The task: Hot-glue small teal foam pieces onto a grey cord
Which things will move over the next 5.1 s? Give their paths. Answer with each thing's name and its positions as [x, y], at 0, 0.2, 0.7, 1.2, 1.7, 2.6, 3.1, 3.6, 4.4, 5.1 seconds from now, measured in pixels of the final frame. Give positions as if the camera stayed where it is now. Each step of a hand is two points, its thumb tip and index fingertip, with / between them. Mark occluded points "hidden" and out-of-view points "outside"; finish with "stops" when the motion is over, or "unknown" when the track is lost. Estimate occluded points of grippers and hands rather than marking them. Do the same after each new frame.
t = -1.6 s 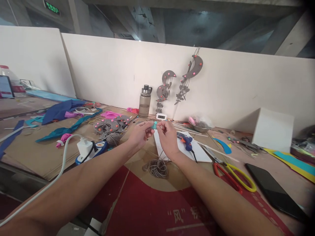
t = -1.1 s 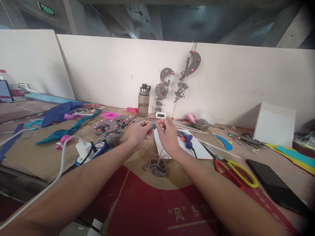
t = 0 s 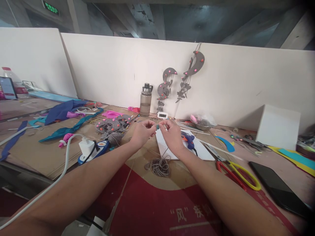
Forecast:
small teal foam piece: [157, 127] [157, 127] [159, 127] [158, 128] [158, 128] [146, 120] [139, 116] [139, 116] [145, 114] [152, 122]
blue hot glue gun: [188, 139] [188, 139] [188, 139] [188, 139] [188, 139] [188, 139] [188, 139] [187, 137] [184, 135] [177, 124]
left hand: [157, 126]/[156, 127] [157, 127]/[156, 127] [158, 128]/[159, 127] [157, 130]/[159, 129] [156, 128]/[156, 130] [146, 117]/[144, 118] [139, 114]/[137, 115] [139, 115]/[138, 115] [145, 112]/[144, 113] [152, 120]/[151, 121]
right hand: [161, 124]/[159, 126] [161, 125]/[159, 127] [162, 125]/[161, 128] [160, 127]/[158, 128] [161, 127]/[160, 125] [159, 125]/[157, 129] [175, 128]/[172, 130] [159, 166]/[155, 169] [185, 139]/[188, 139] [174, 133]/[177, 127]

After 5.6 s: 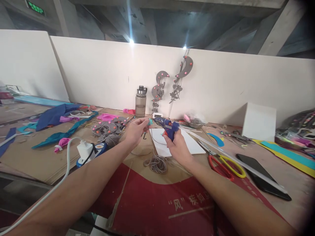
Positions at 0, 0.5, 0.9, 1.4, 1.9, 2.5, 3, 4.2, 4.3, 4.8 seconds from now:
blue hot glue gun: [169, 127] [168, 126] [168, 127] [168, 127] [168, 128] [167, 128] [167, 128] [167, 128] [167, 128] [178, 127]
right hand: [165, 135]/[166, 132] [165, 135]/[166, 133] [164, 136]/[166, 133] [164, 136]/[166, 133] [164, 136]/[166, 134] [164, 136]/[166, 134] [164, 136]/[166, 134] [164, 137]/[166, 135] [164, 137]/[166, 135] [175, 132]/[177, 134]

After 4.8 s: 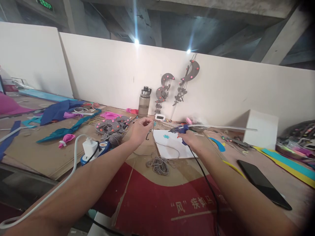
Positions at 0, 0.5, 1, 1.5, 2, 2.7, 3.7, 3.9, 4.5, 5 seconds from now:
small teal foam piece: [155, 123] [155, 122] [158, 126] [160, 128] [161, 129] [161, 129] [161, 130] [162, 130] [161, 129] [161, 132]
blue hot glue gun: [181, 130] [179, 134] [182, 138] stops
left hand: [153, 123]/[154, 124] [154, 124]/[156, 124] [156, 125]/[156, 125] [161, 125]/[159, 126] [162, 127]/[161, 127] [161, 127]/[159, 128] [162, 127]/[160, 128] [163, 128]/[161, 127] [159, 127]/[159, 130] [161, 129]/[160, 131]
right hand: [178, 135]/[180, 137] [178, 133]/[182, 133] [160, 127]/[161, 128] [163, 128]/[162, 129] [164, 128]/[163, 130] [163, 129]/[164, 131] [164, 129]/[163, 130] [164, 129]/[163, 131] [161, 130]/[161, 129] [162, 130]/[162, 132]

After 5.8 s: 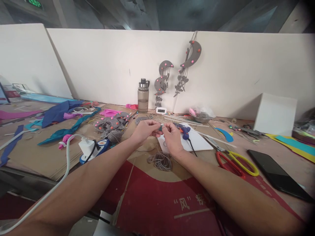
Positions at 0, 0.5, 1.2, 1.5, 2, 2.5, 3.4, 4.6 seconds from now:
small teal foam piece: [161, 127] [157, 124] [146, 117] [142, 117] [144, 117] [145, 116] [140, 111] [149, 114]
blue hot glue gun: [185, 131] [185, 131] [185, 131] [185, 131] [185, 131] [185, 131] [185, 131] [185, 125]
left hand: [163, 126]/[162, 127] [155, 122]/[154, 123] [144, 116]/[144, 118] [141, 115]/[141, 116] [142, 116]/[142, 117] [143, 114]/[142, 116] [138, 110]/[137, 111] [146, 112]/[146, 113]
right hand: [163, 126]/[162, 128] [161, 131]/[159, 131] [140, 180]/[137, 173] [129, 235]/[127, 215] outside/[148, 221] [182, 129]/[177, 128] [160, 163]/[165, 167] [183, 129]/[186, 130]

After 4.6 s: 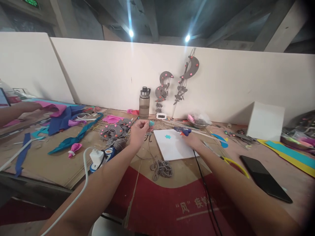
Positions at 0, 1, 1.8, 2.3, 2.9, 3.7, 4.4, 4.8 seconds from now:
blue hot glue gun: [184, 131] [168, 127] [168, 128] [169, 128] [169, 128] [169, 128] [179, 129] [183, 129]
right hand: [182, 136]/[185, 136] [167, 136]/[167, 132] stops

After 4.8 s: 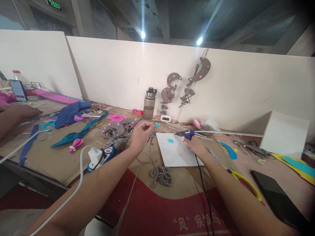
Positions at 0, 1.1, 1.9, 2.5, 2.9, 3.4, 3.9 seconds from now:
small teal foam piece: [157, 125] [161, 130] [163, 131] [162, 133] stops
blue hot glue gun: [187, 134] [190, 142] stops
left hand: [155, 126]/[154, 127] [160, 130]/[158, 130] [162, 130]/[160, 132] [162, 131]/[160, 133] [162, 132]/[161, 134] [163, 133]/[162, 134] [165, 134]/[163, 135]

